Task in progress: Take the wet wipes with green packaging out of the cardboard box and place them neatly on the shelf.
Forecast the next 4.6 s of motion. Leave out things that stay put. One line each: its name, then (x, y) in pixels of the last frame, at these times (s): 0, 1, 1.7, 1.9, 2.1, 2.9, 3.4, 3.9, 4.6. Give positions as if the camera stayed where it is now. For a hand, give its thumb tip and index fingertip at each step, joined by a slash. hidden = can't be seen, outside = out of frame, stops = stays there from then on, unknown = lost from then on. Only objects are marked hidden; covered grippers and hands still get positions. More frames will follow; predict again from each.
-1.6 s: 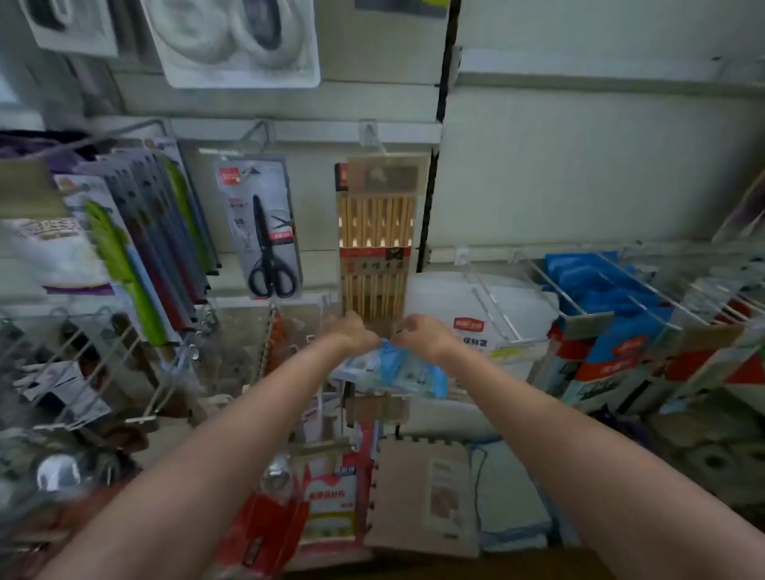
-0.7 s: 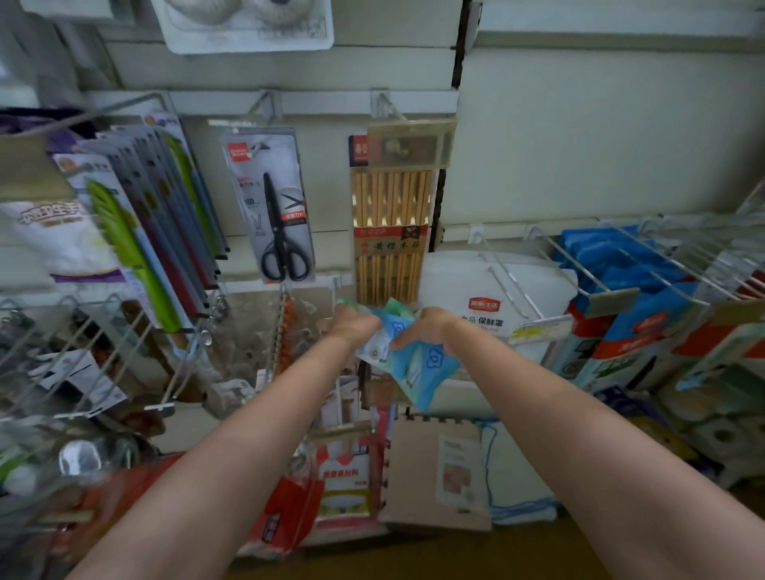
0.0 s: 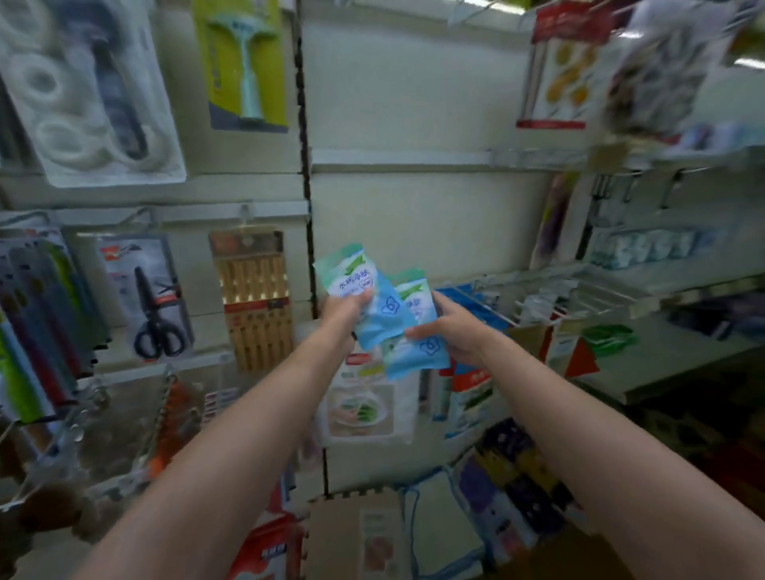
blue and mint-green wet wipes pack: (362, 295) (734, 291) outside outside outside outside outside outside outside
blue and mint-green wet wipes pack: (412, 325) outside outside outside outside outside outside outside outside
left hand: (374, 295)/(369, 289) (742, 300)/(729, 292) outside outside outside outside outside outside outside
right hand: (404, 339)/(401, 307) outside outside outside outside outside outside outside outside

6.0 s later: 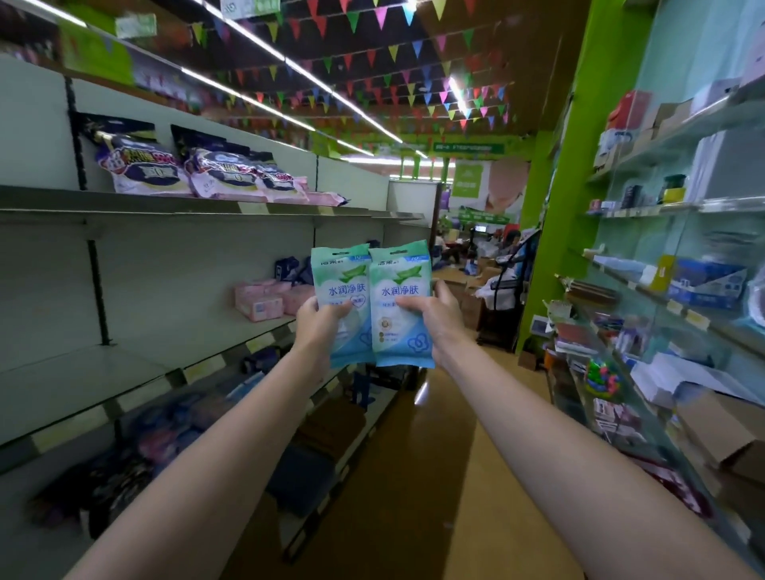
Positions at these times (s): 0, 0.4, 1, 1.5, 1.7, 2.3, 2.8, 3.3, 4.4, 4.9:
blue and mint-green wet wipes pack: (343, 304) (294, 306) outside hidden hidden hidden outside outside outside outside
blue and mint-green wet wipes pack: (402, 304) (366, 304) (119, 302) outside hidden hidden outside outside outside outside
left hand: (349, 304)/(346, 300) (305, 305)/(296, 303) outside unknown
right hand: (393, 300)/(408, 286) (351, 301)/(372, 291) (104, 296)/(129, 280) outside outside unknown

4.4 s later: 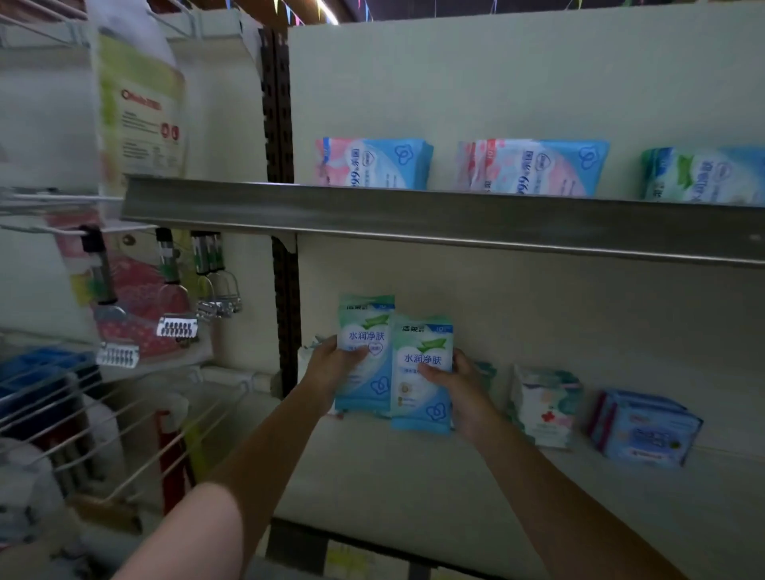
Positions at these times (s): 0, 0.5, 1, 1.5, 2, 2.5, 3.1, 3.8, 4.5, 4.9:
blue and mint-green wet wipes pack: (365, 354) (414, 347) (538, 377) (695, 3) (680, 24) hidden hidden hidden hidden hidden
blue and mint-green wet wipes pack: (423, 373) (485, 371) outside hidden outside outside outside outside hidden hidden
left hand: (369, 351)/(369, 345) (416, 349)/(415, 331) (543, 383)/(537, 345) outside outside/(734, 33) (646, 130)/(652, 121) outside unknown
right hand: (415, 369)/(424, 355) (482, 358)/(496, 347) (729, 454)/(745, 411) outside outside (757, 178)/(718, 142) outside unknown

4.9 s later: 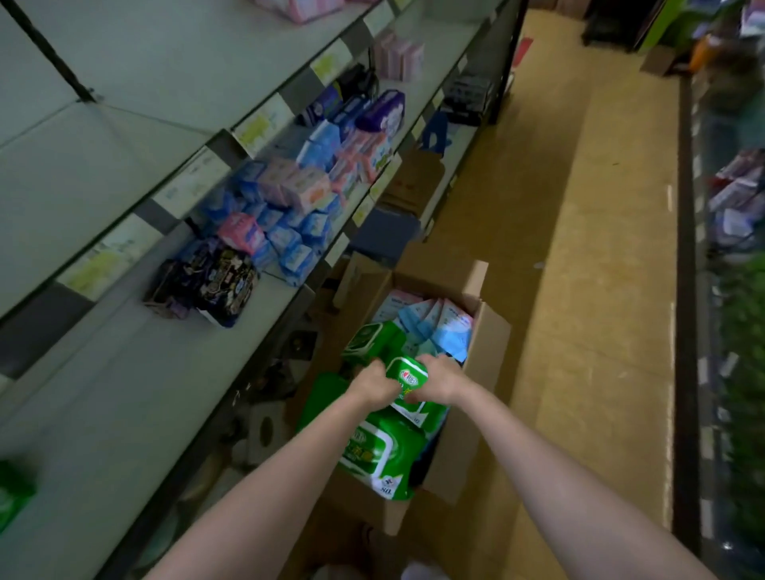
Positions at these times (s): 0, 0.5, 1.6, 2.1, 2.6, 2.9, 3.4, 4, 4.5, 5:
small green wet wipes pack: (414, 387) (417, 374) (298, 348) (177, 440) outside outside outside outside outside outside
small green wet wipes pack: (373, 341) (373, 341) (379, 343) (270, 381) outside outside outside outside outside outside
left hand: (395, 384)/(380, 365) (401, 367)/(390, 365) (286, 341)/(280, 349) (155, 458)/(157, 450) outside outside outside outside outside outside
right hand: (398, 398)/(417, 361) (401, 368)/(415, 345) (370, 346)/(398, 353) (261, 417)/(277, 375) outside outside outside outside outside outside

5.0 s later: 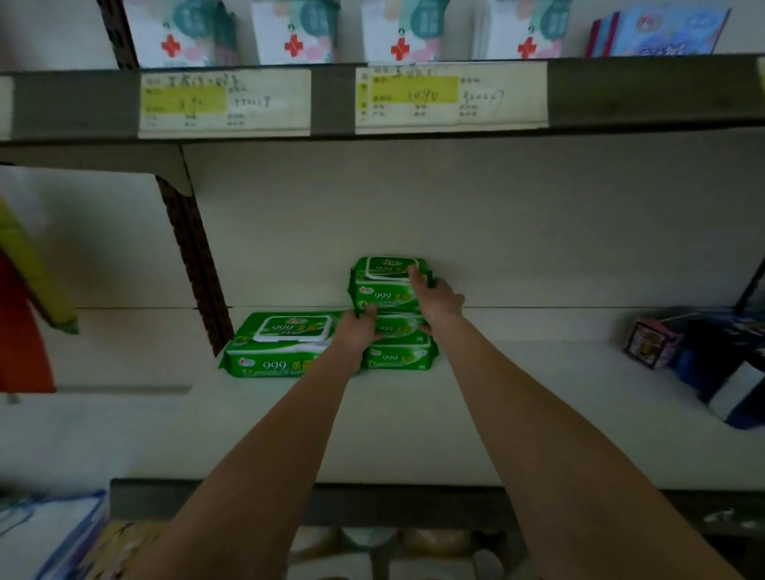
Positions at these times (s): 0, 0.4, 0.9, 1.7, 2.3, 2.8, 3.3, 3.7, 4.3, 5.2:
small green wet wipes pack: (390, 282) (390, 285) (397, 299) stops
large green wet wipes pack: hidden hidden hidden hidden outside (682, 504) (187, 423) (194, 369) (265, 318) (281, 298)
left hand: (372, 306)/(371, 311) (379, 320)/(361, 320) (634, 363)/(650, 369) outside outside (541, 445)/(525, 451) (131, 421)/(133, 412) (144, 382)/(154, 365) (208, 333)/(208, 331) (283, 324)/(284, 332)
right hand: (409, 260)/(422, 286) (401, 274)/(432, 300) (670, 412)/(642, 383) unknown

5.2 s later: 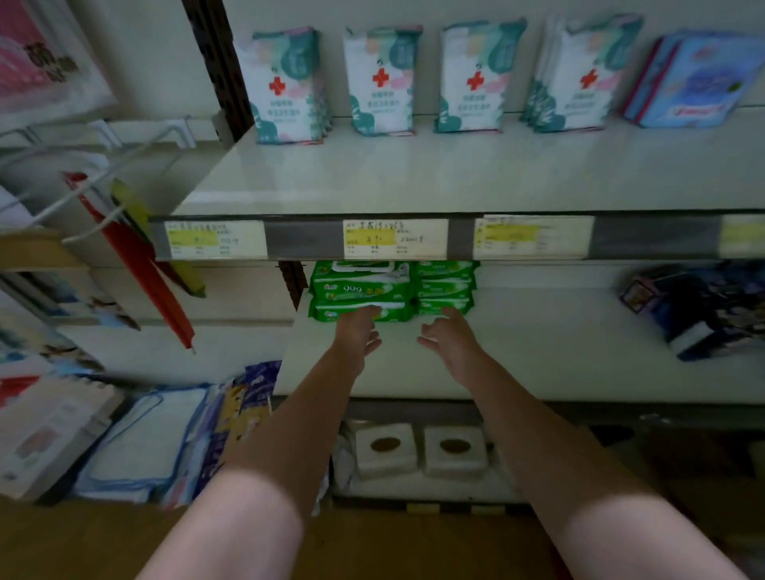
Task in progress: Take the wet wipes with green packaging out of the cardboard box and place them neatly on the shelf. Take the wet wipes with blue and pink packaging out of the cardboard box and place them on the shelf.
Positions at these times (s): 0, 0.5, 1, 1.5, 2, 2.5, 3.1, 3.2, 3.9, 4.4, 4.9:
left hand: (381, 310)/(379, 313) (616, 414)/(615, 427) outside outside outside unknown
right hand: (428, 330)/(435, 312) (639, 451)/(642, 429) outside outside outside unknown

